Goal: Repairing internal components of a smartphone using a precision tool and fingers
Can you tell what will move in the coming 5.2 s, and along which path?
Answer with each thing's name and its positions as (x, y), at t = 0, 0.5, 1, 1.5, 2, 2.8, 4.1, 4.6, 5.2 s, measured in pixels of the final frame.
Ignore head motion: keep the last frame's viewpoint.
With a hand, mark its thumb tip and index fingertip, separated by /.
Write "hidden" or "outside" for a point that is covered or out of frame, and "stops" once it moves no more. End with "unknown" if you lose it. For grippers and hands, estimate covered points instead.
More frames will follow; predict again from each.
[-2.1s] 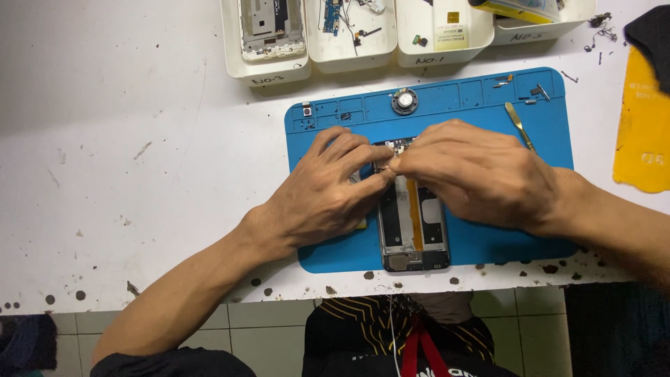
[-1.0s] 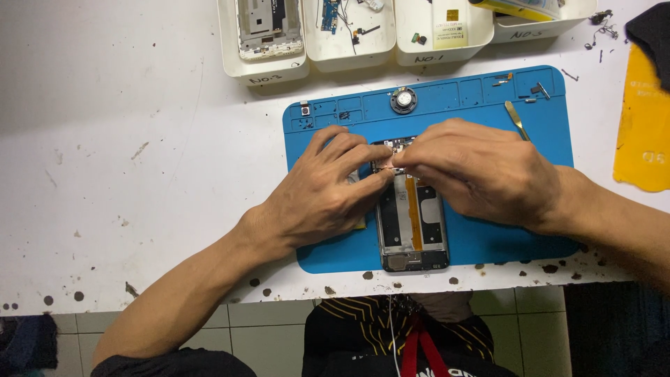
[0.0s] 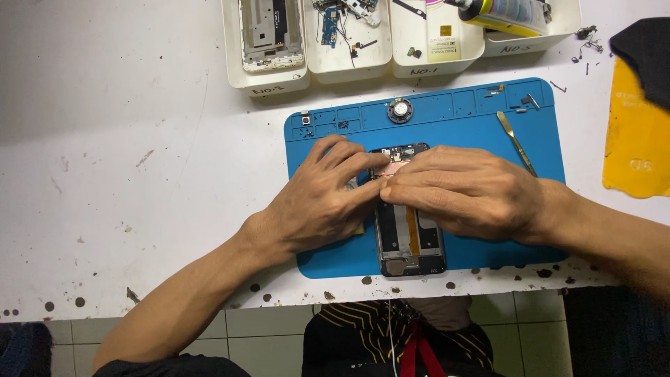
left hand: (377, 188)/(391, 178) (380, 190)/(389, 181) (379, 190)/(387, 179) (379, 189)/(390, 177) (346, 146)/(350, 131) (405, 185)/(409, 153) (401, 187)/(390, 166) (401, 186)/(392, 165) (372, 163)/(373, 155)
right hand: (406, 201)/(388, 193) (407, 192)/(390, 187) (409, 188)/(388, 183) (409, 200)/(391, 191) (411, 178)/(399, 169) (409, 186)/(398, 179) (405, 191)/(407, 170) (409, 184)/(399, 173) (409, 178)/(405, 168)

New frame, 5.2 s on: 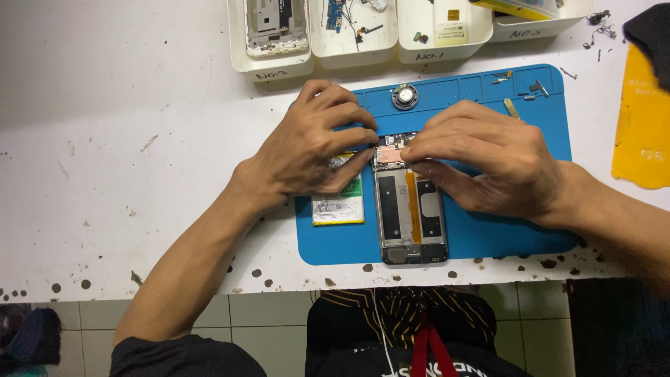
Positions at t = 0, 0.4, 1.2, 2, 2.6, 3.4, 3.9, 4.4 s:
left hand: (376, 150)/(376, 142) (377, 151)/(377, 140) (389, 159)/(376, 135) stops
right hand: (412, 164)/(408, 153) (410, 166)/(409, 156) (403, 174)/(399, 162) (407, 168)/(403, 153) (406, 172)/(396, 159) (408, 163)/(407, 150) (405, 170)/(395, 158) (406, 169)/(401, 153)

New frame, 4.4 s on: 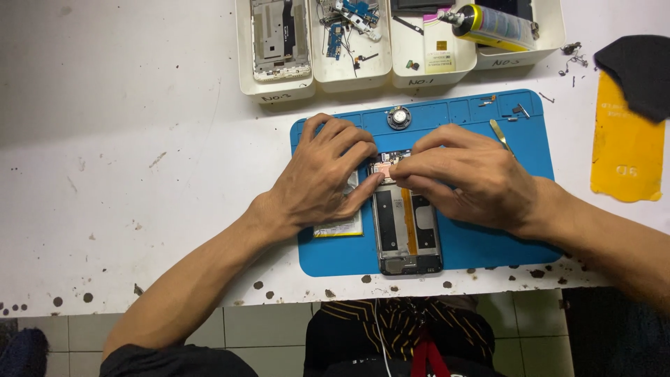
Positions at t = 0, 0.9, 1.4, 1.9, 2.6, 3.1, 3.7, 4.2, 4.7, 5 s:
right hand: (400, 184)/(396, 169) (405, 178)/(387, 181) (403, 183)/(383, 185) (402, 183)/(386, 187) (399, 184)/(388, 170) (403, 182)/(388, 170) (398, 184)/(394, 169) (405, 181)/(391, 172) (401, 186)/(400, 173) (404, 187)/(387, 173)

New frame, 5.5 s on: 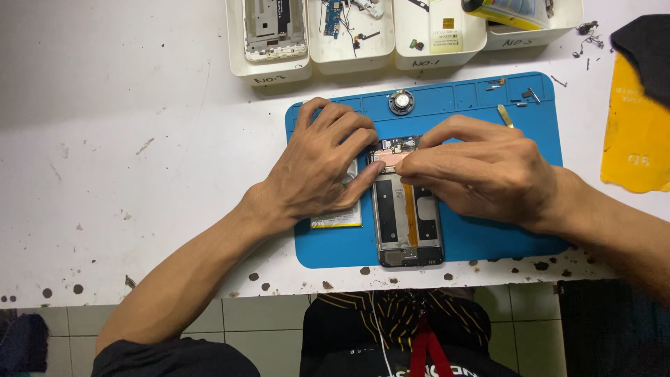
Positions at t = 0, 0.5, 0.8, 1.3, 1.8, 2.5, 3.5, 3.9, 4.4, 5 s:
small dark precision blade tool: hidden hidden hidden hidden hidden (419, 137) (473, 93) (460, 79) (442, 91) (426, 99)
left hand: (385, 162)/(372, 142) (387, 161)/(372, 142) (386, 164)/(373, 142) (389, 162)/(371, 145) (385, 164)/(371, 145) (381, 166)/(370, 145) (290, 93)/(276, 108) (297, 96)/(285, 102) (356, 128)/(396, 95) (366, 123)/(401, 105)
right hand: (404, 174)/(401, 160) (408, 171)/(389, 161) (416, 159)/(396, 160) (401, 176)/(399, 154) (416, 161)/(390, 157) (433, 134)/(426, 118) (483, 80)/(470, 92) (471, 85)/(469, 66) (456, 98)/(453, 85) (443, 109)/(435, 101)

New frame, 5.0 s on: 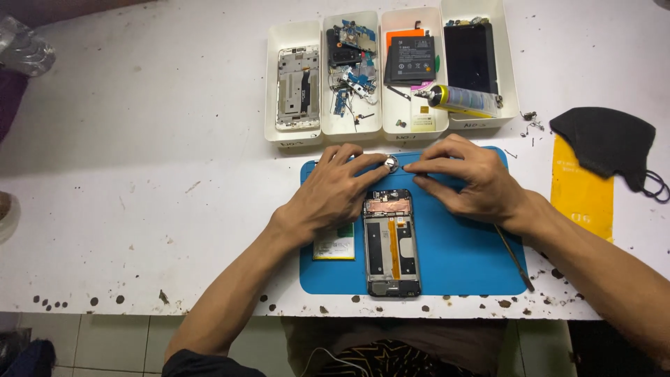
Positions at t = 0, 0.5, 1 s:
right hand: (417, 175)/(410, 169) (423, 179)/(408, 180) (413, 186)/(399, 181)

